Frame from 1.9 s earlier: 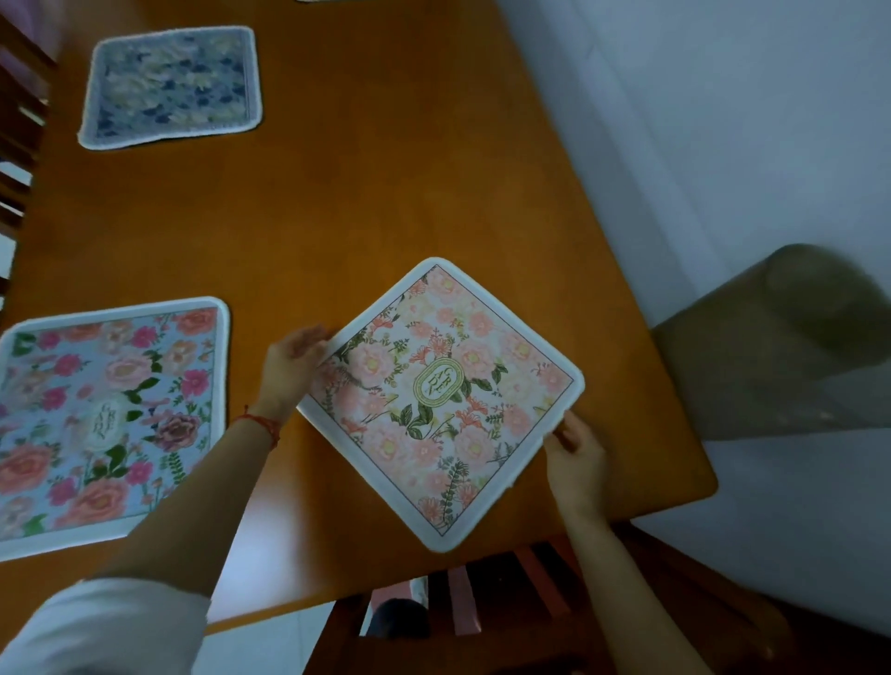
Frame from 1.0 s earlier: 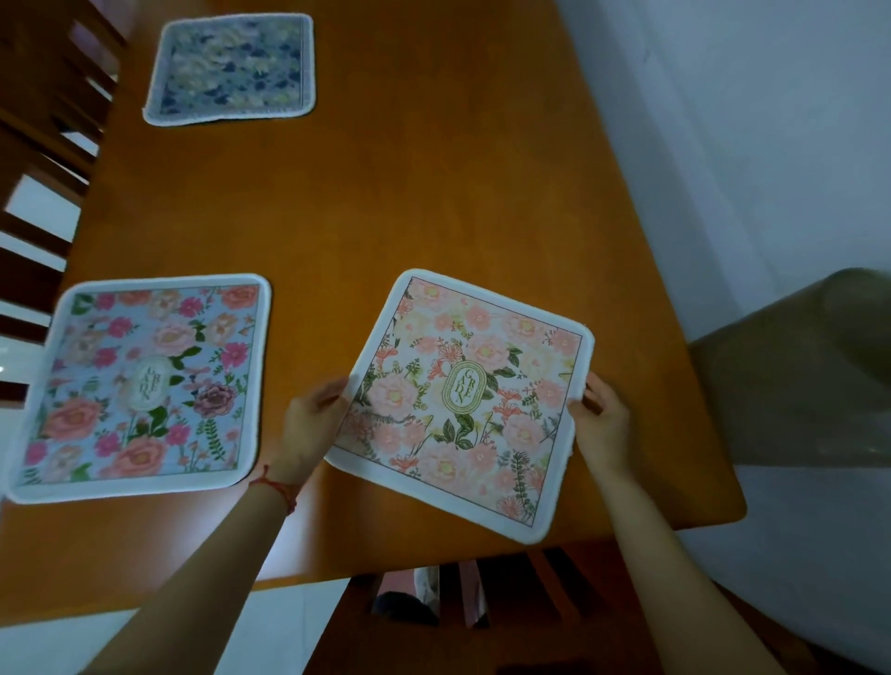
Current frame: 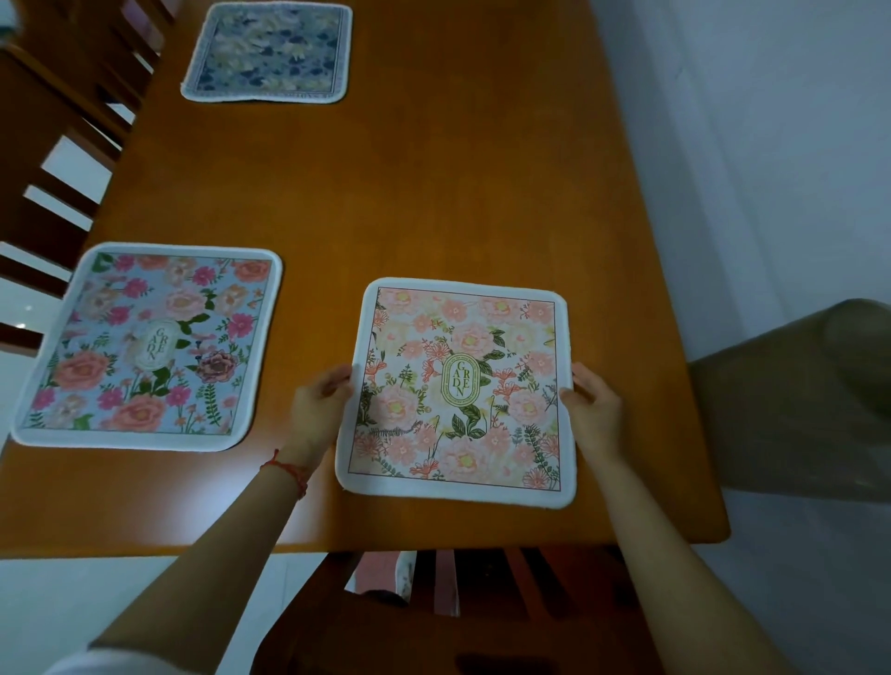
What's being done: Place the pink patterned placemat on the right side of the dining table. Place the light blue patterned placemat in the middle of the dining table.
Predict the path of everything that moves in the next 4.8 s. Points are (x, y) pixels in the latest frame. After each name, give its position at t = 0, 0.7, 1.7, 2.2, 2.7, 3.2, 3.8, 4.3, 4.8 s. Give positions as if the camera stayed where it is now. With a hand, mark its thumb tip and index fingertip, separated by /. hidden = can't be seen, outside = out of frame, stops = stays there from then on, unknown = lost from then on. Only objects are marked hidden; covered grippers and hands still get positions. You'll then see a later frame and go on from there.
pink floral placemat: (461, 381) (478, 383) (477, 384) (480, 377) stops
left hand: (347, 383)/(355, 369) (366, 398)/(371, 379) (369, 401)/(373, 380) (382, 416)/(376, 388) (347, 467)/(333, 428) (255, 593)/(229, 550) outside outside outside
right hand: (562, 392)/(572, 365) (576, 386)/(586, 360) (572, 391)/(585, 363) (543, 406)/(553, 378) (482, 450)/(492, 410) (414, 538)/(419, 480) outside outside outside

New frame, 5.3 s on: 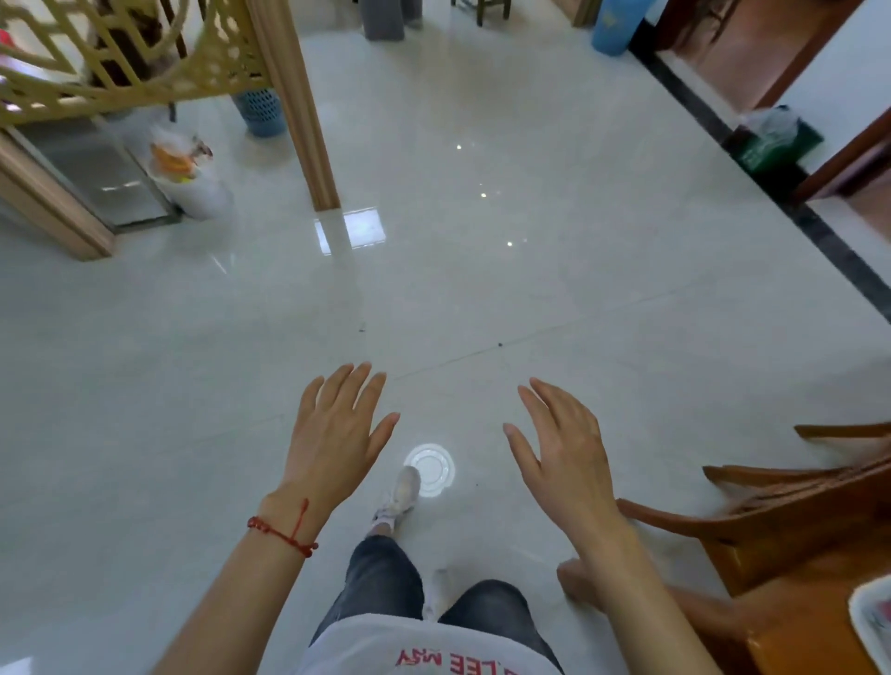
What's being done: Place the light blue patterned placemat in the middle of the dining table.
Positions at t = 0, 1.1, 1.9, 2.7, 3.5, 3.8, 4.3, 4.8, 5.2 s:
light blue placemat with pink roses: (877, 621) (877, 621) (877, 621) (877, 621) (877, 621) (877, 621) outside outside outside
left hand: (395, 399)/(371, 393) (723, 308)/(690, 303) outside outside outside outside outside outside outside
right hand: (512, 413)/(523, 394) (799, 393)/(795, 412) outside outside outside outside outside outside outside

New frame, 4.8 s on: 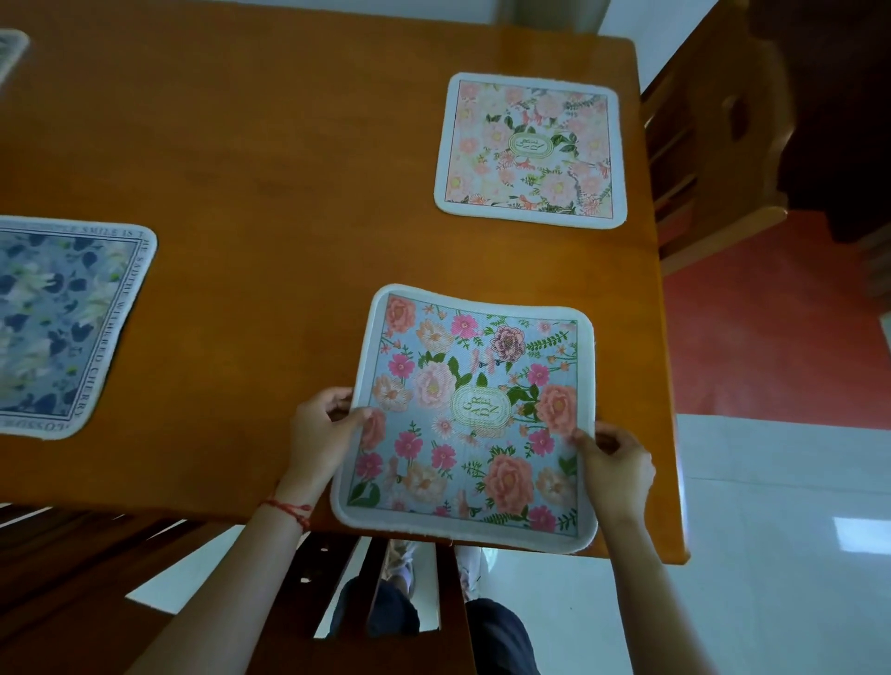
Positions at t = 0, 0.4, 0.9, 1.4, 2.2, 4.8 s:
light blue placemat with pink roses: (479, 408) (462, 405) (366, 399) (292, 383) (329, 357) (332, 360)
left hand: (371, 405)/(364, 393) (336, 405)/(329, 392) (231, 401)/(225, 384) (170, 382)/(164, 365) (220, 354)/(218, 345) (189, 393)/(167, 373)
right hand: (578, 426)/(582, 426) (578, 418)/(582, 417) (486, 407)/(493, 406) (404, 396)/(413, 394) (425, 371)/(430, 371) (446, 332)/(462, 309)

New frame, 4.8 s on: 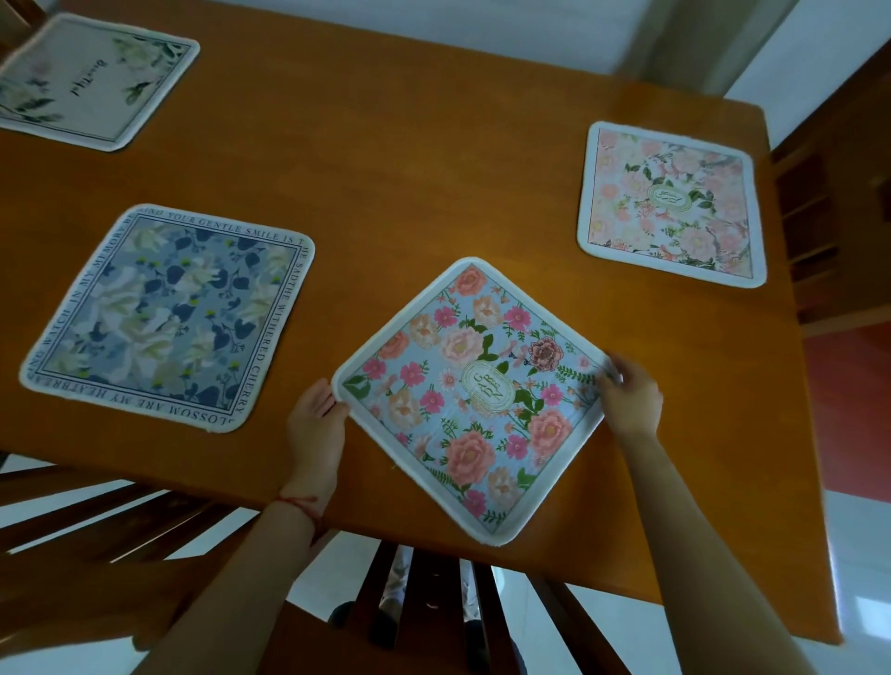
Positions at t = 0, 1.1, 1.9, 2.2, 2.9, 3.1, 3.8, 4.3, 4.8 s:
left hand: (352, 403)/(326, 380) (372, 385)/(347, 362) (373, 380)/(361, 358) (382, 353)/(370, 333) (378, 357)/(368, 336) (377, 358)/(369, 337) (381, 355)/(373, 333) (379, 358)/(373, 336) (373, 362)/(367, 339)
right hand: (602, 374)/(614, 351) (588, 409)/(602, 388) (582, 419)/(593, 403) (583, 415)/(597, 398) (578, 417)/(594, 401) (576, 417)/(595, 401) (576, 425)/(595, 412) (575, 430)/(596, 416) (571, 434)/(591, 419)

